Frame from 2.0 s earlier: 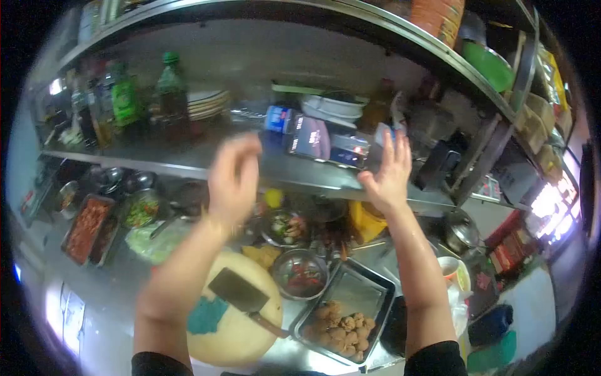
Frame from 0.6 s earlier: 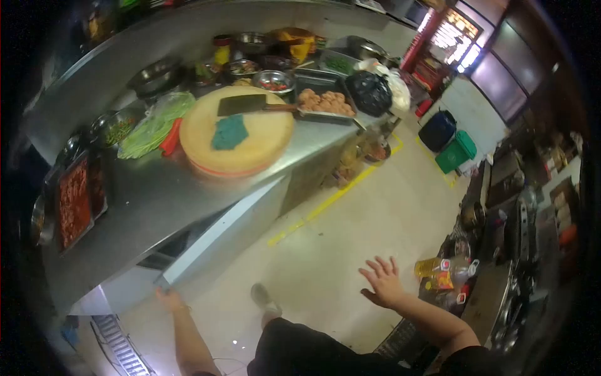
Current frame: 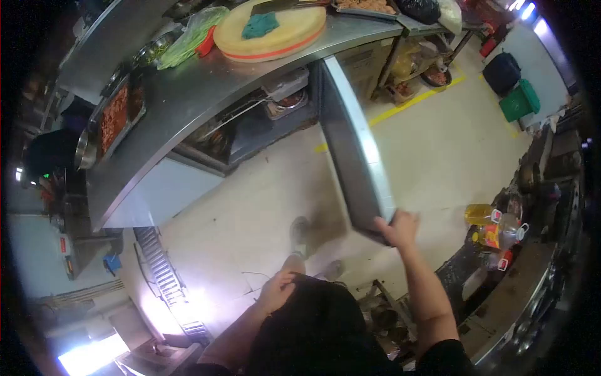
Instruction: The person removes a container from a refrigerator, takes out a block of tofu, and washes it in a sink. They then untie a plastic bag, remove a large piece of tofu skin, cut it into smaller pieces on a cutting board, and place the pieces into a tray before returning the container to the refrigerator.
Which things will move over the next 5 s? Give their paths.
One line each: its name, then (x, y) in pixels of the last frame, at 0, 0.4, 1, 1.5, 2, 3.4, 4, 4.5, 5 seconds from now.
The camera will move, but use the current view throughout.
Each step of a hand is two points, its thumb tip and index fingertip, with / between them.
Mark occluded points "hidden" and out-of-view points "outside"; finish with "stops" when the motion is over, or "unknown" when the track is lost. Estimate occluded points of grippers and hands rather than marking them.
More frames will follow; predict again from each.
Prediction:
refrigerator door: (355, 150) (370, 141) stops
clear plastic container with blue clips: (285, 84) (285, 84) (277, 87) (286, 89) (313, 103) (342, 169) (303, 36) (284, 12) (284, 12)
block of tofu: hidden hidden hidden hidden hidden (324, 148) (283, 19) outside outside
thin crumpled plastic bag: hidden hidden hidden hidden (308, 115) (315, 137) (268, 15) outside outside
white plate: hidden hidden hidden hidden (300, 91) (269, 154) (191, 134) (198, 93) (199, 84)
steel bowl with green fruit, garlic and spoons: hidden hidden hidden hidden (281, 83) (241, 161) (167, 155) (180, 97) (171, 82)
green chili peppers: hidden hidden hidden hidden hidden (286, 151) (192, 128) (184, 99) (179, 75)
left hand: (293, 285)/(291, 270) (260, 195)/(263, 190) (247, 92)/(251, 86) (262, 80)/(267, 74) (280, 94)/(287, 89) (230, 177)/(239, 177) (167, 191)/(163, 188) (173, 124)/(175, 120) (150, 101)/(151, 102)
right hand: (379, 222)/(394, 217) (395, 187)/(404, 163) (286, 77)/(288, 86) (293, 84)/(296, 89) (307, 110)/(313, 113) (367, 206)/(367, 199) (332, 44)/(323, 57) (196, 76)/(204, 72) (181, 74)/(185, 69)

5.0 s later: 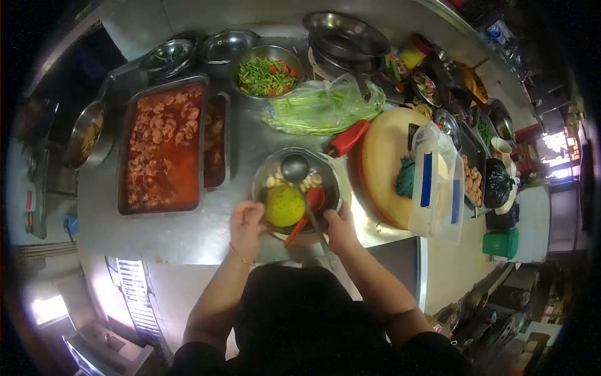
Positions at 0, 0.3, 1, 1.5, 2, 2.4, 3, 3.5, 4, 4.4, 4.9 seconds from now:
refrigerator door: (402, 266) (402, 266) (402, 266) (402, 266) (402, 266) (402, 266) (402, 266) (402, 266) (417, 289) (379, 298) (325, 255)
steel bowl with green fruit, garlic and spoons: (296, 192) (273, 207) (232, 253) (254, 229) (247, 217) stops
green chili peppers: (326, 216) (326, 187) (312, 179) (369, 246) (378, 300) (337, 309) (271, 217) (271, 199) hidden hidden hidden
left hand: (257, 208)/(256, 205) (242, 232)/(239, 227) (214, 284)/(215, 279) (226, 253)/(226, 252) (218, 256)/(231, 248) (334, 309)/(337, 302) (280, 214)/(279, 213) (275, 205)/(274, 193) (306, 323)/(309, 317) (317, 329)/(319, 322) (236, 297)/(233, 288)
right hand: (326, 210)/(327, 195) (313, 230)/(306, 218) (325, 193)/(322, 179) (366, 252)/(364, 236) (374, 304)/(373, 288) (333, 321)/(338, 306) (314, 311)/(318, 306) (313, 314)/(316, 309) (422, 321)/(429, 318) (361, 333)/(369, 332) (323, 280)/(326, 277)

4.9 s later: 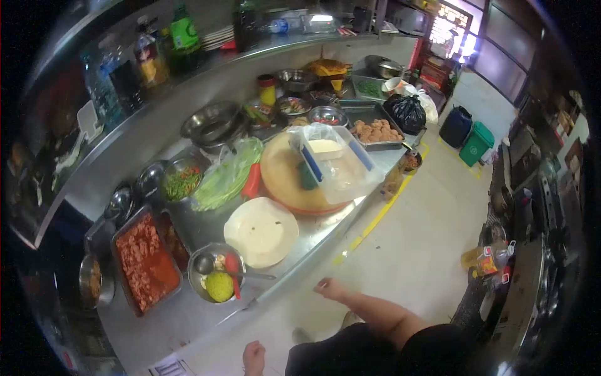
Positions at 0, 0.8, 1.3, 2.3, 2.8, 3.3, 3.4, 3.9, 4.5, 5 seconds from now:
clear plastic container with blue clips: (338, 164) (333, 165) (297, 184) (300, 174) (326, 167) (326, 165) (327, 165) (330, 165) (328, 166) (328, 158)
block of tofu: (325, 147) (325, 144) (277, 154) (280, 153) (300, 156) (309, 156) (315, 150) (313, 153) (321, 127) (348, 119)
thin crumpled plastic bag: (308, 134) (314, 133) (255, 142) (258, 145) (284, 145) (291, 146) (291, 146) (292, 145) (288, 145) (302, 141)
teal cloth: (307, 176) (307, 176) (307, 176) (302, 135) (292, 125) stops
left hand: (261, 347)/(255, 342) (318, 167)/(307, 163) (283, 210)/(261, 202) (288, 188)/(278, 181) (322, 174)/(310, 172) (318, 178)/(309, 177) (320, 177)/(312, 178) (320, 171)/(312, 175) (321, 173)/(309, 180) (322, 173)/(296, 156)
right hand: (313, 289)/(317, 288) (377, 161)/(372, 163) (367, 158)/(364, 146) (306, 120)/(302, 111) (313, 155)/(301, 143) (320, 161)/(308, 153) (328, 156)/(314, 148) (327, 158)/(314, 151) (324, 116)/(311, 130) (351, 105)/(340, 114)

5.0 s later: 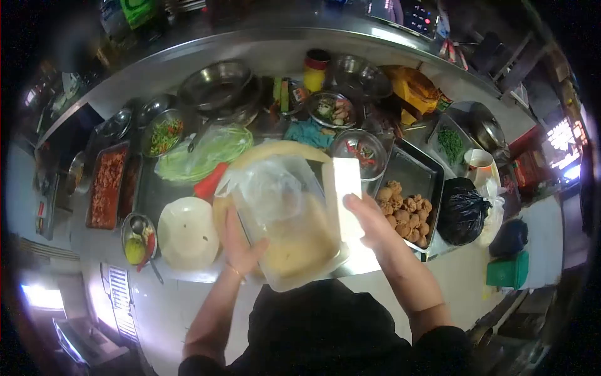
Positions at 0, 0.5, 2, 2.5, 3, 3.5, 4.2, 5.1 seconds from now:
clear plastic container with blue clips: (286, 224) (295, 221) (295, 221) (296, 217) (279, 204) (267, 216) (403, 334) hidden
block of tofu: (345, 199) (350, 220) (426, 255) (401, 238) (386, 269) (394, 278) (441, 344) outside
thin crumpled plastic bag: (263, 186) (268, 187) (333, 108) (323, 107) (323, 107) (323, 107) (323, 107) hidden
left hand: (258, 239)/(230, 207) (247, 165)/(244, 161) (336, 128)/(330, 109) (264, 246)/(256, 235) (242, 232)/(234, 212) (233, 230)/(233, 218) (441, 355)/(448, 327) outside
right hand: (347, 197)/(336, 185) (355, 219)/(344, 207) (438, 255)/(419, 248) (412, 235)/(394, 233) (397, 270)/(382, 261) (398, 278)/(394, 266) (439, 351)/(444, 336) outside

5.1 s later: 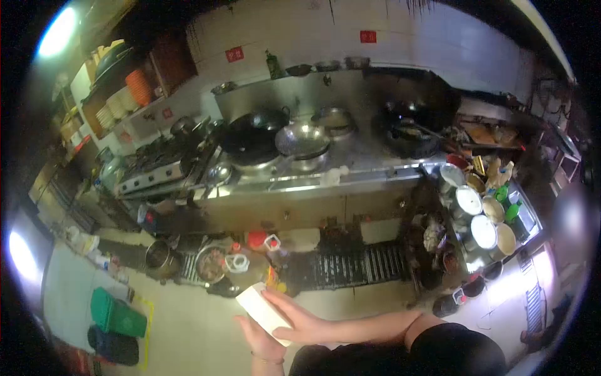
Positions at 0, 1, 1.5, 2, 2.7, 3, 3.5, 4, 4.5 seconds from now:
block of tofu: (264, 315) (323, 97) (333, 101) (336, 109) (329, 96) (326, 101) (327, 106) hidden hidden
left hand: (236, 315)/(258, 294) (313, 89)/(326, 90) (325, 93)/(336, 95) (328, 96)/(339, 97) (323, 90)/(332, 93) (321, 91)/(330, 95) (312, 91)/(327, 96) (290, 158)/(279, 155) outside
right hand: (271, 333)/(266, 290) (328, 75)/(329, 75) (330, 74)/(330, 73) (331, 100)/(332, 100) (335, 96)/(333, 93) (327, 78)/(329, 74) (324, 107)/(324, 111) (301, 112)/(301, 114) (224, 168)/(224, 167)

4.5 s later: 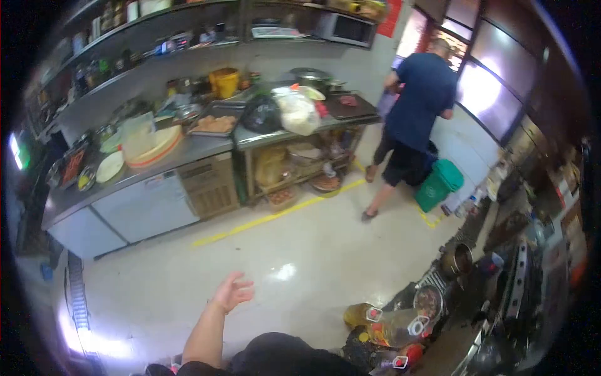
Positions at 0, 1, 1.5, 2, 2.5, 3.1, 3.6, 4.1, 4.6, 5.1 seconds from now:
left hand: (256, 290)/(248, 282) (197, 272)/(194, 277) (162, 193)/(162, 196) (199, 135)/(199, 135) (284, 87)/(283, 86) (275, 93)/(276, 90) (274, 93)/(271, 89) (275, 90)/(275, 89) (273, 96)/(274, 95) (265, 88)/(262, 88)
right hand: (499, 354)/(498, 354) (224, 112)/(227, 108) (222, 108)/(224, 102) (248, 86)/(248, 81) (297, 88)/(298, 88) (299, 85)/(299, 87) (281, 87)/(281, 86) (278, 90)/(278, 90) (278, 90)/(278, 90) (282, 83)/(283, 83)

